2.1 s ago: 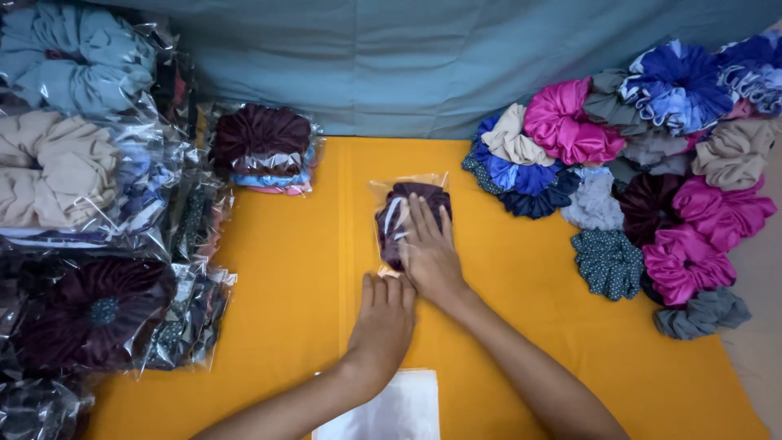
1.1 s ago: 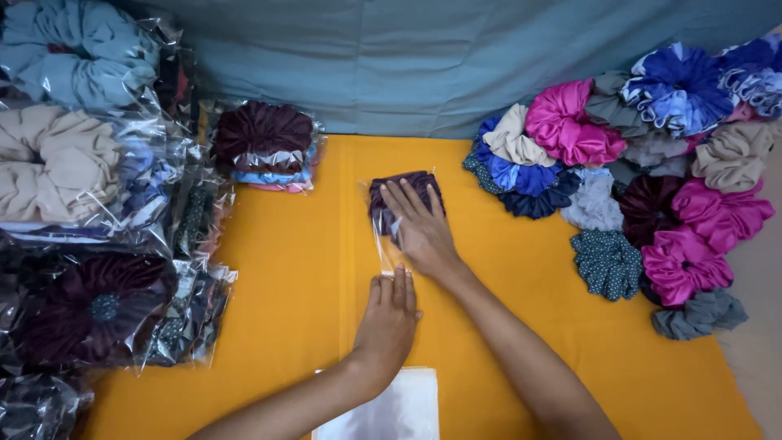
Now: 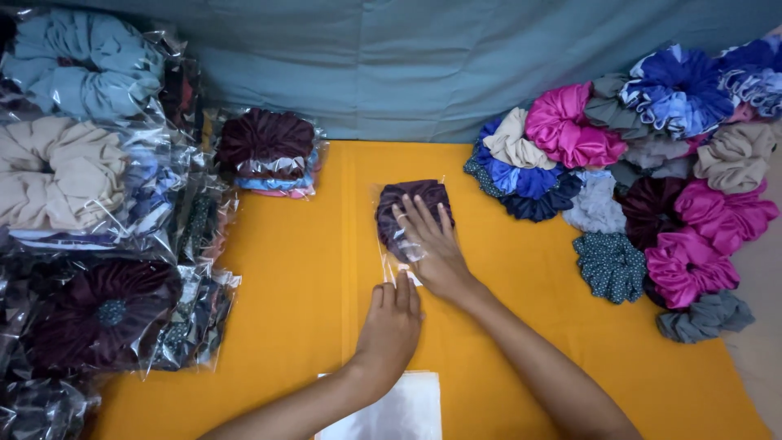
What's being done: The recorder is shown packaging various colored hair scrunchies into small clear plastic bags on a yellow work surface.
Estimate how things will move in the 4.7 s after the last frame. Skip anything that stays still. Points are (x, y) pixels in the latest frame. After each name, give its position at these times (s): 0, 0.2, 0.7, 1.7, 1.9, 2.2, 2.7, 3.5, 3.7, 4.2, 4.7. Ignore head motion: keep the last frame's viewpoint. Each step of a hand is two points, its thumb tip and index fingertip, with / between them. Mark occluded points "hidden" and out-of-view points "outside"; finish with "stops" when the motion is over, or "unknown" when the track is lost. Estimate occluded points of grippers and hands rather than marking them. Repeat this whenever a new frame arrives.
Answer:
left hand: (420, 314)/(411, 276) (426, 310)/(416, 275) (425, 310)/(417, 277) (427, 320)/(420, 283) (426, 321)/(418, 284) (423, 307)/(413, 318) (441, 220)/(450, 200) (442, 236)/(456, 219) (444, 238)/(458, 215) (437, 239)/(452, 213) (434, 236)/(451, 213)
right hand: (391, 252)/(394, 208) (403, 241)/(396, 207) (415, 264)/(403, 230) (400, 254)/(399, 215) (397, 257)/(390, 221) (397, 260)/(389, 227) (392, 268)/(394, 260) (397, 286)/(401, 265) (394, 284)/(397, 256) (391, 277)/(403, 257) (406, 289)/(402, 256)

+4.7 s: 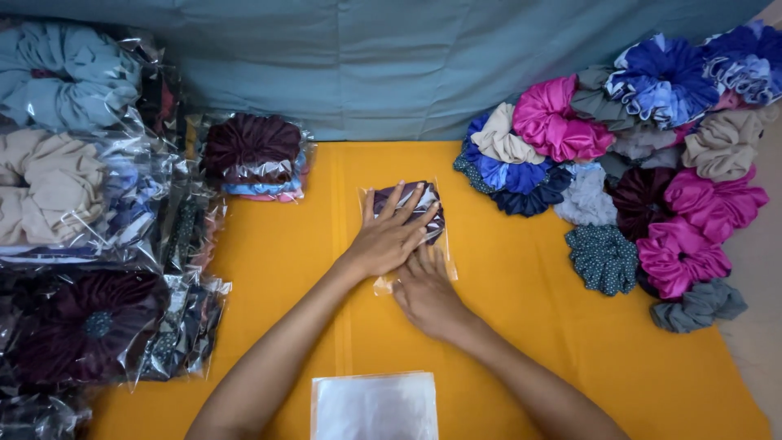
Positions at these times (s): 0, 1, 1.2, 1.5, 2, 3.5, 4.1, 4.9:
left hand: (422, 233)/(439, 209) (428, 237)/(442, 207) (431, 239)/(444, 209) (431, 239)/(445, 210) (429, 241)/(443, 210) (382, 250)/(384, 249) (380, 249)/(380, 247) (373, 249)/(375, 251)
right hand: (396, 287)/(391, 254) (451, 244)/(454, 238) (459, 243)/(461, 239) (459, 247)/(453, 239) (451, 261)/(450, 261) (450, 238)/(450, 233) (453, 236)/(451, 232) (453, 237)/(445, 225)

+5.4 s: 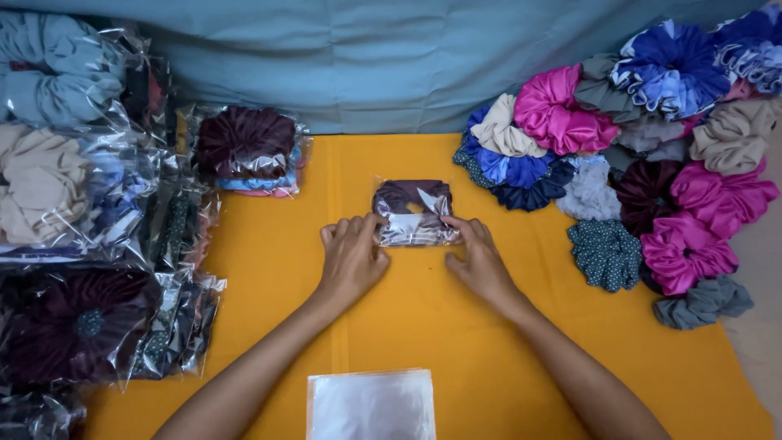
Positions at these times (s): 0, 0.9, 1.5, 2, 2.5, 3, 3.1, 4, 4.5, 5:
dark purple scrunchie in clear plastic bag: (413, 213) (396, 227) (385, 239) (386, 239) (388, 240) (386, 242) (386, 241) (381, 242) stops
left hand: (376, 254)/(383, 226) (362, 204)/(362, 207) (337, 209)/(337, 218) (344, 214)/(329, 215) (386, 240)/(372, 205) (388, 241)/(372, 207) (388, 241)/(373, 206) (381, 240)/(372, 207) (379, 240)/(371, 206) (381, 241)/(370, 219)
right hand: (450, 260)/(444, 221) (432, 205)/(430, 194) (421, 208)/(419, 207) (420, 208)/(417, 207) (422, 198)/(423, 201) (423, 197)/(426, 204) (423, 198)/(426, 204) (389, 244)/(383, 210) stops

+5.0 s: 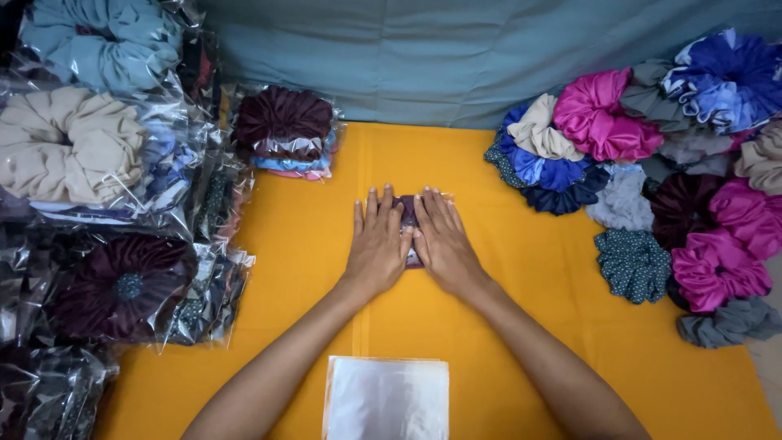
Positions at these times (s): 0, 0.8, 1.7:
left hand: (411, 231)/(402, 210) (434, 263)/(401, 210) (375, 206)/(370, 186)
right hand: (416, 235)/(413, 198) (434, 240)/(450, 179) (438, 233)/(447, 194)

